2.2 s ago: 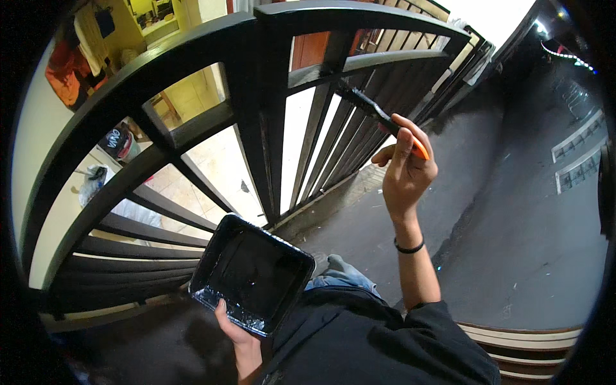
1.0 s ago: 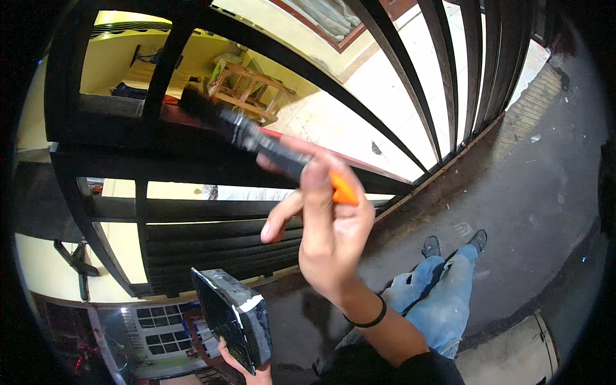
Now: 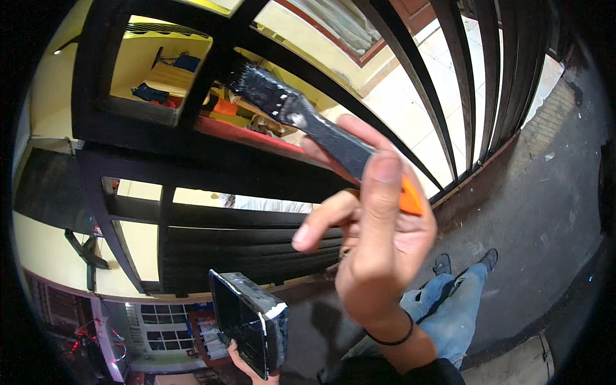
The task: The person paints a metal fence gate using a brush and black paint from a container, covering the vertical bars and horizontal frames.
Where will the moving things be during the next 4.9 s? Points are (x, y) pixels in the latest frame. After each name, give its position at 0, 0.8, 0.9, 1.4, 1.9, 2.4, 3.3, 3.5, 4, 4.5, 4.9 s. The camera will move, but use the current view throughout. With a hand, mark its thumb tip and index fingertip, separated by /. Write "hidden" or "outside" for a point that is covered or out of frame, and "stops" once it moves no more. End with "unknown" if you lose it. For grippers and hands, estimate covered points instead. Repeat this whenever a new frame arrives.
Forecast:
paintbrush with orange-tipped handle: (322, 133) (280, 172) (391, 72) (185, 86) (97, 75) (95, 138) hidden outside hidden outside (291, 113)
black square plastic paint container: (249, 321) (266, 312) (268, 311) (265, 308) (269, 305) (276, 307) (287, 309) (288, 313) (335, 334) (363, 351) (354, 360)
left hand: (232, 342)/(246, 326) (244, 336)/(259, 317) (246, 336)/(261, 316) (245, 334)/(257, 316) (247, 327)/(261, 307) (253, 329)/(269, 307) (260, 332)/(279, 310) (262, 339)/(279, 313) (313, 371)/(322, 339) outside/(352, 356) outside/(340, 368)
right hand: (398, 149)/(342, 127) (325, 256)/(330, 193) (459, 121)/(422, 74) (231, 161)/(157, 79) (105, 105)/(87, 64) (93, 159)/(92, 120) unknown

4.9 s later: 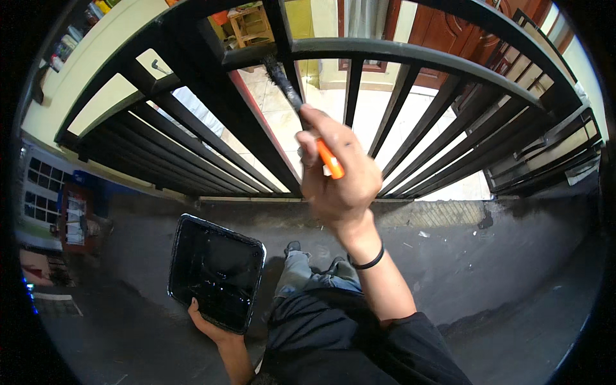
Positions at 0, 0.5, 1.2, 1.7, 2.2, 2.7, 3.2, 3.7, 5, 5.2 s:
paintbrush with orange-tipped handle: (304, 117) (310, 142) (330, 180) (330, 179) (292, 189) (303, 184) (378, 168) (350, 141) (362, 116) (350, 176)
black square plastic paint container: (217, 273) (200, 260) (197, 256) (196, 255) (189, 244) (188, 237) (189, 235) (193, 233) (215, 222) (223, 224)
left hand: (194, 299)/(204, 277) (172, 280)/(188, 260) (164, 269)/(182, 252) (164, 268)/(180, 252) (159, 259)/(177, 243) (154, 246)/(172, 234) (155, 242)/(172, 230) (158, 242)/(175, 230) (179, 226)/(199, 214) (184, 228)/(206, 216)
right hand: (297, 138)/(309, 112) (300, 155)/(312, 137) (336, 216)/(349, 184) (359, 237)/(369, 192) (289, 219)/(304, 193) (296, 211)/(314, 187) (363, 213)/(387, 182) (335, 176)/(348, 153) (341, 138)/(356, 110) (341, 194)/(353, 178)

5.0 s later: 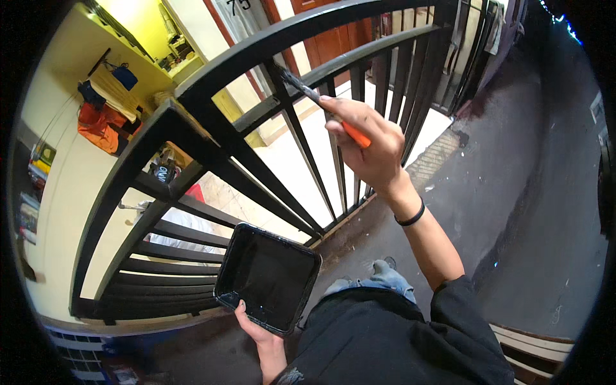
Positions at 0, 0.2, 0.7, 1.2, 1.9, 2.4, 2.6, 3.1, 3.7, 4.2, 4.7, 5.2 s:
paintbrush with orange-tipped handle: (325, 106) (341, 157) (418, 208) (447, 201) (420, 219) (406, 138) (406, 117) (394, 148) (386, 158) (414, 193) (397, 218) (400, 222)
black square plastic paint container: (268, 278) (275, 276) (351, 235) (387, 219) (352, 236) (329, 256) (321, 259) (314, 263) (306, 262) (324, 238) (344, 223) (347, 221)
left hand: (240, 300)/(250, 282) (246, 299)/(257, 280) (317, 255)/(325, 242) (352, 236)/(364, 225) (322, 253)/(331, 242) (296, 271)/(304, 259) (289, 274)/(299, 263) (282, 271)/(290, 260) (273, 261)/(282, 254) (293, 240)/(306, 234) (312, 227)/(327, 224) (314, 226)/(328, 222)
right hand: (322, 127)/(321, 103) (344, 173)/(344, 156) (421, 199)/(423, 200) (445, 196)/(450, 196) (448, 203)/(435, 211) (409, 146)/(409, 137) (405, 132)/(411, 120) (388, 155)/(394, 143) (384, 164)/(387, 155) (429, 198)/(423, 194) (395, 219)/(399, 217) (400, 223)/(403, 221)

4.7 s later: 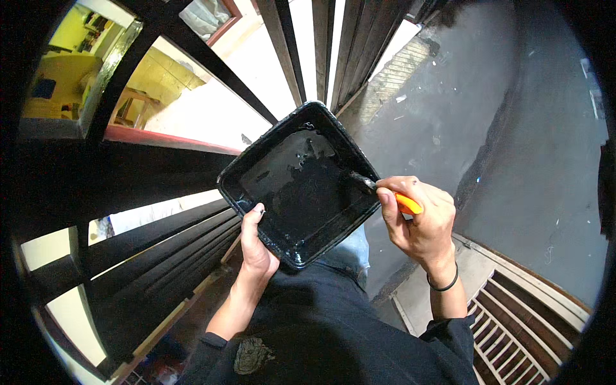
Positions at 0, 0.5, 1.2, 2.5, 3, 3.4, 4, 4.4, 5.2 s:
paintbrush with orange-tipped handle: (381, 191) (386, 194) (421, 208) (365, 75) (360, 71) (351, 83) (361, 54) (366, 45) outside
black square plastic paint container: (301, 185) (304, 183) (324, 172) (287, 223) (285, 228) (283, 231) (283, 231) (282, 229) (277, 227)
left hand: (257, 205)/(279, 189) (259, 203)/(278, 187) (281, 201)/(293, 185) (262, 273)/(263, 239) (260, 271)/(264, 241) (259, 267)/(266, 241) (257, 272)/(261, 244) (254, 278)/(256, 244) (256, 277)/(256, 242)
right hand: (378, 191)/(385, 189) (386, 195)/(391, 193) (434, 219)/(429, 208) (367, 89)/(371, 73) (363, 85)/(364, 72) (351, 93)/(353, 78) (357, 78)/(366, 53) (365, 65)/(371, 43) outside

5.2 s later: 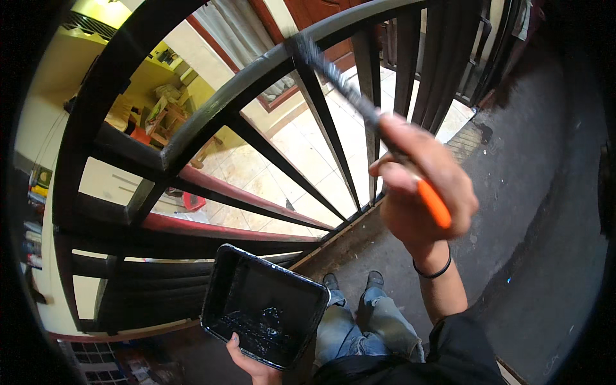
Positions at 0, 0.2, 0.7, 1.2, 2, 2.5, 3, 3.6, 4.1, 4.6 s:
paintbrush with orange-tipped handle: (375, 120) (376, 167) (327, 212) (333, 217) (352, 207) (326, 203) (338, 239) (321, 228) (337, 225) (330, 214)
black square plastic paint container: (265, 306) (263, 310) (258, 319) (260, 320) (246, 305) (250, 306) (242, 307) (235, 307) (243, 312) (248, 319)
left hand: (232, 334)/(245, 310) (229, 339)/(241, 313) (229, 346)/(237, 322) (228, 346)/(238, 323) (205, 311)/(220, 293) (211, 314)/(223, 294) (202, 311)/(217, 297) (193, 302)/(210, 292) (198, 309)/(215, 298) (203, 318)/(218, 306)
right hand: (366, 160)/(382, 121) (373, 190)/(383, 167) (325, 231)/(330, 210) (337, 231)/(339, 218) (376, 212)/(360, 206) (339, 197)/(331, 201) (340, 243)/(341, 234) (313, 238)/(322, 227) (336, 234)/(340, 224) (328, 222)/(333, 212)

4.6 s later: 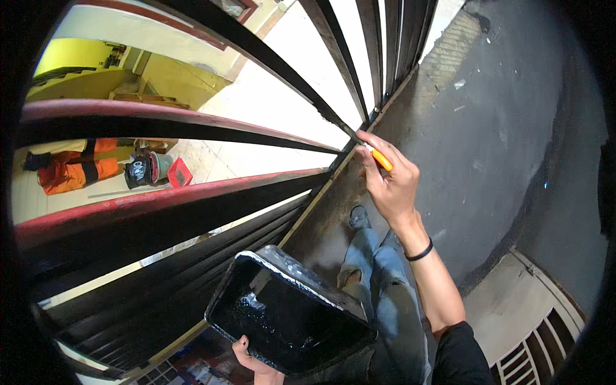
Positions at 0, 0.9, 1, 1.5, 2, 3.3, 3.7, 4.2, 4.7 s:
paintbrush with orange-tipped handle: (358, 139) (250, 57) (275, 50) hidden hidden hidden hidden hidden hidden
black square plastic paint container: (289, 312) (296, 306) (297, 303) (286, 315) (296, 306) (307, 249) (298, 240) (306, 249) (297, 253)
left hand: (237, 335)/(248, 308) (261, 332)/(271, 313) (266, 331)/(277, 314) (255, 341)/(259, 317) (258, 330)/(268, 320) (253, 278)/(287, 238) (247, 282)/(267, 232) (260, 293)/(279, 254) (248, 289)/(265, 254)
right hand: (359, 151)/(360, 134) (261, 200)/(255, 81) (291, 155)/(296, 62) unknown

